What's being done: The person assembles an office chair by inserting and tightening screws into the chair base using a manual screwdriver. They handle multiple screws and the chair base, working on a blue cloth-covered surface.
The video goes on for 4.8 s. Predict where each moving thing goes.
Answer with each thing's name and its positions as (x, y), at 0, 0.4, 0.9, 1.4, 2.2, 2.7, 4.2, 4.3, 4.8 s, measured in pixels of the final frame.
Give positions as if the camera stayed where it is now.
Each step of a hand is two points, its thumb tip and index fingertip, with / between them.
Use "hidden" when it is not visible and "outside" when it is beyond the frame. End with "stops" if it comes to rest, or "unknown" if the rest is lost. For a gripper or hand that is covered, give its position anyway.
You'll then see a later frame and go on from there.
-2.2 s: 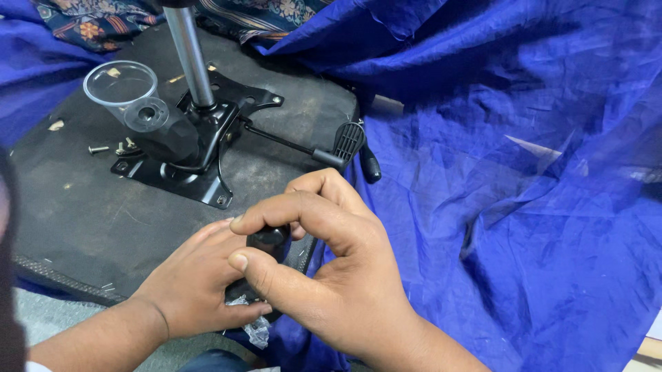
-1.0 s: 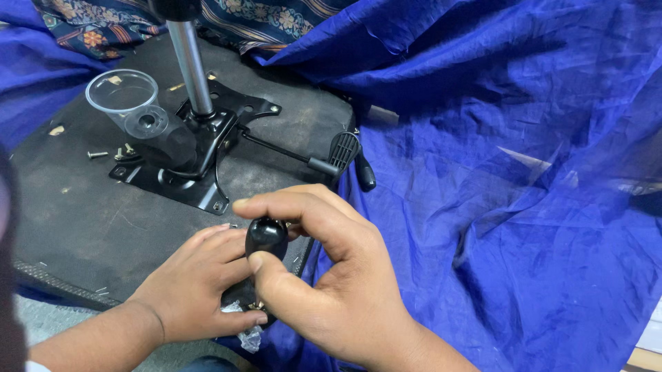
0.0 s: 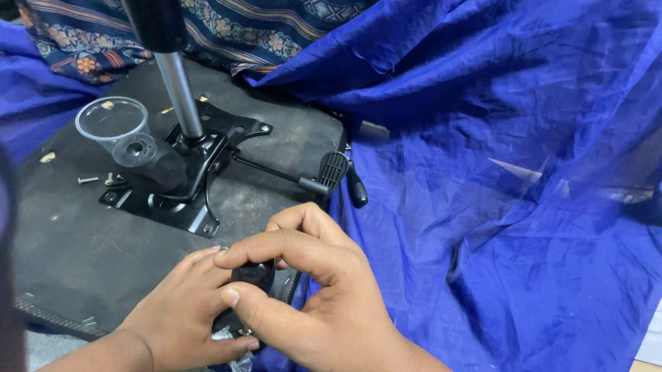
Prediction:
left hand: (252, 344)/(253, 292) (245, 342)/(256, 285) (247, 343)/(252, 293) (251, 341)/(253, 282) (250, 339)/(258, 279) (249, 337)/(257, 274) (247, 331)/(253, 279) (246, 332)/(248, 288) (253, 335)/(253, 277)
right hand: (238, 298)/(230, 262) (239, 312)/(230, 257) (237, 318)/(226, 267) (253, 300)/(230, 264) (253, 284)/(231, 244) (260, 292)/(239, 243) (226, 317)/(221, 266) (233, 310)/(221, 261) (232, 303)/(225, 256)

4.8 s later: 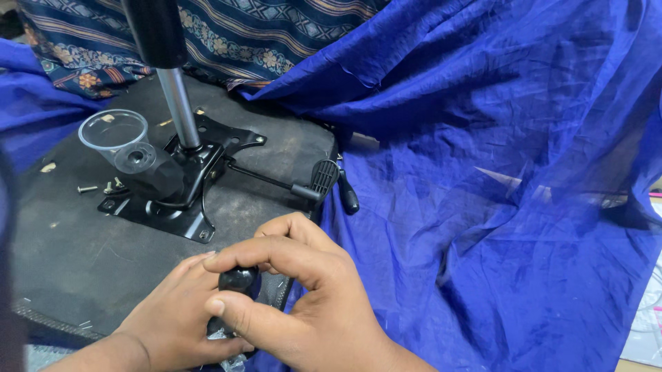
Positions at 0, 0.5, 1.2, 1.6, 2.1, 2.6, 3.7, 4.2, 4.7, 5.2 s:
black-handled screwdriver: (239, 284) (232, 290) (241, 279) (245, 278) (252, 282) (252, 276) (218, 290) (200, 279) (164, 316) (191, 299)
left hand: (246, 345)/(247, 287) (242, 344)/(248, 295) (246, 347)/(246, 303) (253, 344)/(251, 294) (248, 344)/(253, 282) (250, 345)/(253, 277) (235, 341)/(252, 306) (243, 336)/(260, 319) (244, 338)/(264, 310) (246, 320)/(253, 295)
right hand: (223, 307)/(217, 262) (212, 318)/(206, 271) (241, 298)/(221, 256) (237, 303)/(225, 257) (263, 294)/(237, 244) (247, 289)/(229, 246) (202, 294)/(197, 271) (179, 290)/(185, 255) (159, 344)/(134, 307) (183, 324)/(158, 279)

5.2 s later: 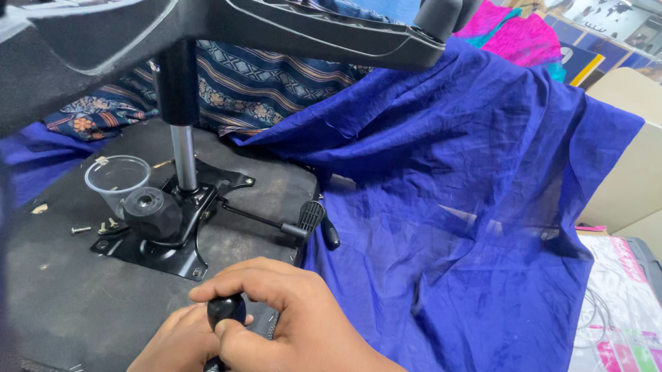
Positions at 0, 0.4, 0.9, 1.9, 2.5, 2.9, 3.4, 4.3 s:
black-handled screwdriver: (227, 314) (239, 314) (241, 319) (246, 315) (249, 317) (249, 315) (256, 314) (251, 311)
left hand: (239, 350)/(245, 325) outside/(237, 323) outside/(246, 323) outside/(240, 317) outside/(239, 363) outside/(232, 368) outside/(227, 361) outside/(233, 358)
right hand: (224, 333)/(199, 299) (226, 337)/(218, 307) (222, 343)/(217, 318) (251, 324)/(222, 296) (261, 324)/(231, 289) (258, 327)/(233, 287) (262, 319)/(240, 286) (252, 318)/(238, 285)

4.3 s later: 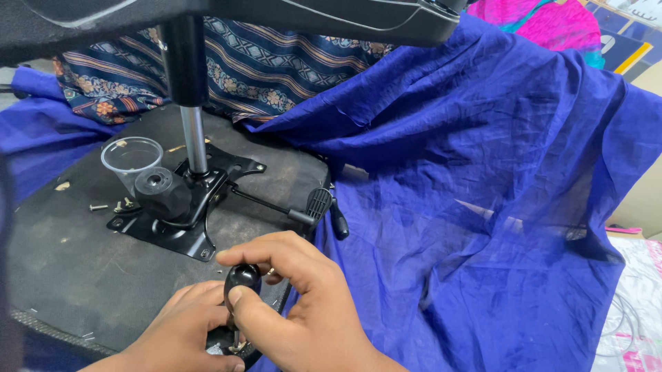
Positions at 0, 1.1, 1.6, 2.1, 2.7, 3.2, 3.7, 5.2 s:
left hand: (238, 368)/(234, 339) (237, 362)/(237, 339) (237, 362)/(235, 339) (237, 363)/(227, 343) (235, 362)/(232, 338) (240, 347)/(242, 330) (235, 337)/(245, 329) (235, 348)/(236, 316)
right hand: (241, 297)/(230, 263) (229, 310)/(226, 269) (225, 309)/(222, 276) (228, 302)/(226, 264) (228, 294)/(229, 266) (243, 299)/(234, 273) (247, 297)/(227, 268) (218, 310)/(215, 278)

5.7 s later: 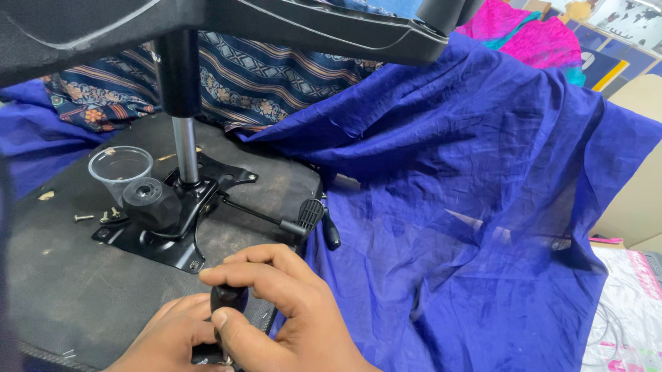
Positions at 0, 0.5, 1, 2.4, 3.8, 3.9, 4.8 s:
left hand: outside/(231, 348) (232, 367)/(224, 347) outside/(237, 360) outside/(224, 354) outside/(218, 358) (229, 371)/(223, 358) outside/(229, 360)
right hand: (229, 323)/(216, 280) (235, 325)/(218, 290) (236, 321)/(222, 277) (225, 323)/(213, 282) (219, 316)/(226, 278) (235, 306)/(232, 269) (225, 328)/(217, 280)

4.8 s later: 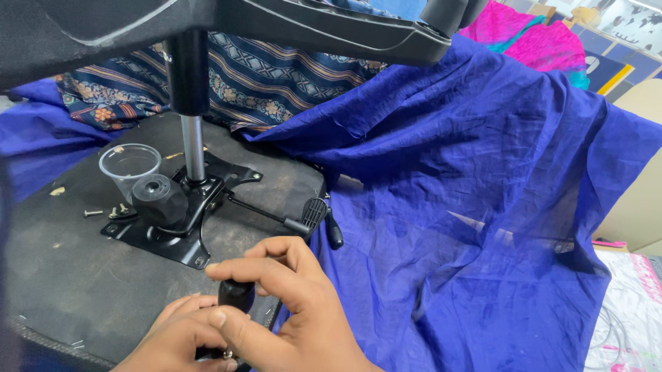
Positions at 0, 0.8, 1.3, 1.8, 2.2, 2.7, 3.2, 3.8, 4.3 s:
black-handled screwdriver: (235, 302) (244, 294) (243, 295) (284, 266) (280, 268) (230, 276) (225, 270) (199, 274) (116, 250)
silver screw: (228, 354) (231, 354) (232, 350) (219, 327) (208, 306) (192, 276) (192, 276) (192, 276) hidden
left hand: (236, 369)/(231, 356) (250, 362)/(222, 350) (242, 360)/(225, 341) (219, 301)/(237, 285) (223, 296)/(237, 279) (172, 293)/(175, 273) (160, 300)/(174, 259) (157, 300)/(167, 260) (115, 259)/(120, 237)
right hand: (228, 320)/(221, 273) (253, 304)/(238, 263) (238, 311)/(232, 267) (279, 272)/(286, 234) (272, 273)/(284, 236) (221, 281)/(241, 245) (216, 275)/(236, 242) (192, 280)/(208, 245) (109, 258)/(134, 227)

